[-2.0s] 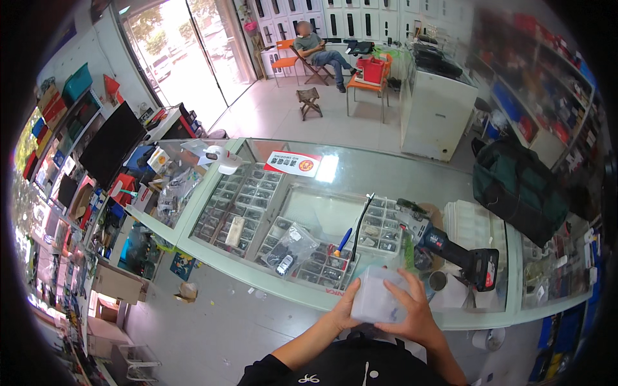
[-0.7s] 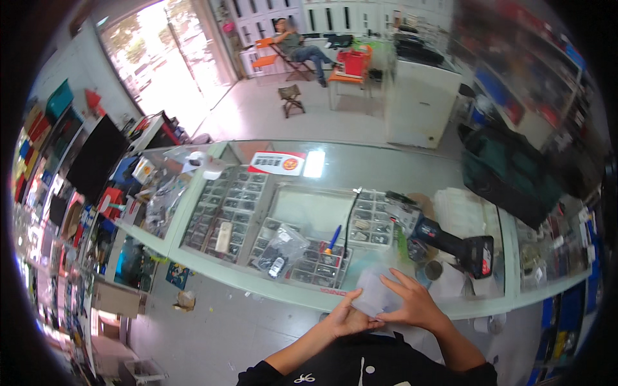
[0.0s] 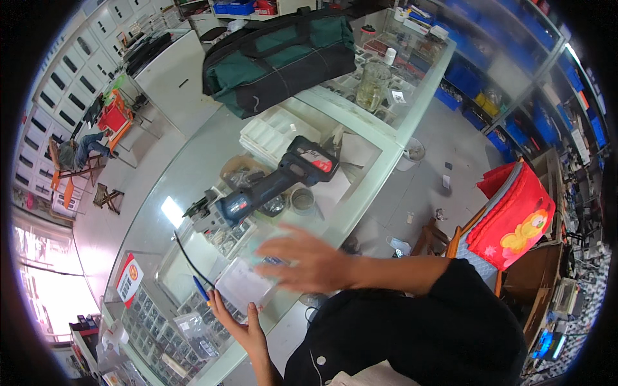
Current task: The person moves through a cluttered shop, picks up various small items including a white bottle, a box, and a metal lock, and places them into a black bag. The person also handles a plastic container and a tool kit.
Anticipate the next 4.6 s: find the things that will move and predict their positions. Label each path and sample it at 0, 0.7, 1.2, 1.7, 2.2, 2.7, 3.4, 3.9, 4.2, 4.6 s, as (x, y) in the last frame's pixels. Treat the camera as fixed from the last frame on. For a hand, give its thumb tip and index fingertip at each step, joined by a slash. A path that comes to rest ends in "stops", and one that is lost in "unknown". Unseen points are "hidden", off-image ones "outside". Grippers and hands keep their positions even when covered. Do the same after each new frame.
glass mug of tea: (373, 86) (380, 82) (435, 57) (429, 48) (422, 46) stops
small white pill bottle: (390, 56) (390, 56) (390, 56) (397, 49) (399, 45) (452, 75) hidden hidden hidden hidden
small clear labelled packet: (398, 96) (398, 96) (398, 96) (398, 96) (398, 96) (398, 96) (393, 108) (396, 104) (397, 98) (403, 62)
left hand: (251, 306)/(215, 293) (332, 93)/(316, 69) (386, 78)/(372, 59) (402, 55)/(393, 48) (401, 55)/(388, 41) (450, 86)/(448, 69) (395, 120)/(376, 97) (395, 113)/(388, 102) (360, 71)/(356, 58) (294, 31)/(287, 23)
right hand: (284, 285)/(262, 271) (378, 101)/(380, 112) (445, 70)/(449, 79) (439, 55)/(443, 60) (432, 50)/(435, 56) (451, 84)/(447, 76) (446, 122)/(447, 121) (421, 101)/(415, 89) (402, 100)/(392, 86) (409, 66)/(405, 54)

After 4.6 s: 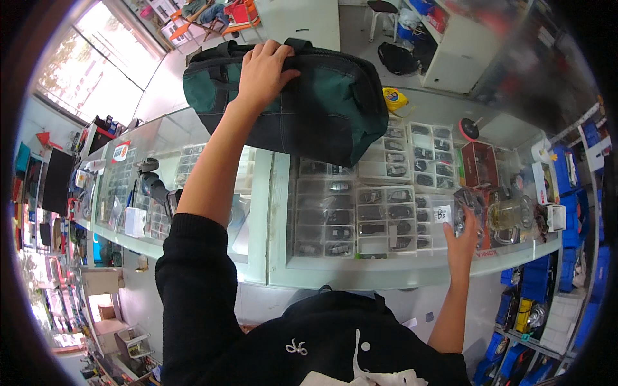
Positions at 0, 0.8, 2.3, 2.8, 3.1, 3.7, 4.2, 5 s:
small clear labelled packet: (443, 214) hidden hidden hidden hidden (430, 211) stops
green and black tool bag: (288, 101) (279, 136) (277, 169) (293, 169) (297, 170) (286, 170) stops
WD-40 spray can: hidden (233, 90) (234, 126) (500, 183) (460, 197) (443, 159) (439, 164) (439, 164)
long translucent plastic case: hidden (282, 124) (282, 124) (282, 124) (282, 124) (287, 122) (239, 170) (210, 130)
blue and yellow coin battery strip: hidden (317, 136) (317, 136) (317, 136) (317, 136) (317, 136) (298, 136) (301, 180)
left hand: (292, 67)/(287, 52) (290, 231)/(284, 226) (237, 241)/(235, 208) (209, 224)/(205, 205) (206, 205)/(202, 204) (293, 139)/(285, 112) (210, 179)/(228, 159) (187, 144)/(216, 133)
right hand: (447, 226)/(464, 207) (305, 121)/(299, 102) (262, 144)/(259, 101) (525, 221)/(559, 170) (474, 209)/(495, 190) (444, 171)/(456, 144) (329, 170)/(332, 146) (336, 190)/(329, 163)

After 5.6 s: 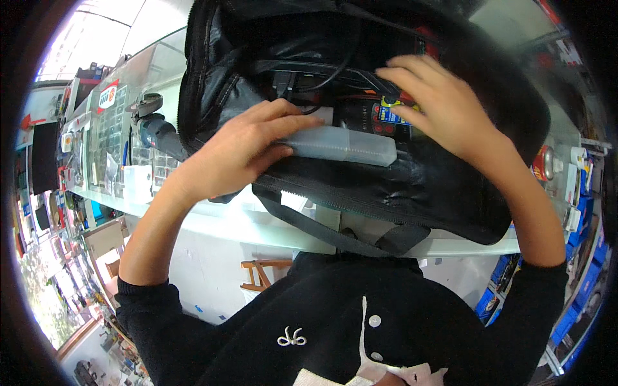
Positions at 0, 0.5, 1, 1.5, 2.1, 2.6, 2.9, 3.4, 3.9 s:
green and black tool bag: (362, 116) (355, 116) (348, 111) (359, 96) stops
long translucent plastic case: (333, 145) (360, 188) (355, 187) (390, 153) (351, 142) stops
blue and yellow coin battery strip: (396, 112) (434, 174) stops
white bottle with handwritten label: (322, 116) (307, 115) (361, 114) (433, 82) (404, 134) (386, 182) (407, 214) (393, 220) (333, 168)
white bottle cap: hidden hidden (337, 106) (417, 54) (393, 124) (416, 165) (428, 205) (423, 226) (490, 232)
left hand: (285, 150)/(317, 120) (310, 193)/(353, 171) (311, 194)/(344, 176) (341, 153)/(378, 133) (375, 178)/(394, 102) (408, 206)/(394, 144) (413, 215)/(402, 185) (394, 227)/(398, 190) (369, 204)/(349, 160)
right hand: (403, 107)/(389, 71) (335, 127)/(329, 121) (369, 127)/(362, 108) (415, 117)/(443, 71) (393, 163)/(404, 111) (420, 218)/(440, 147) (412, 210)/(429, 192) (409, 244)/(401, 187) (457, 248)/(482, 210)

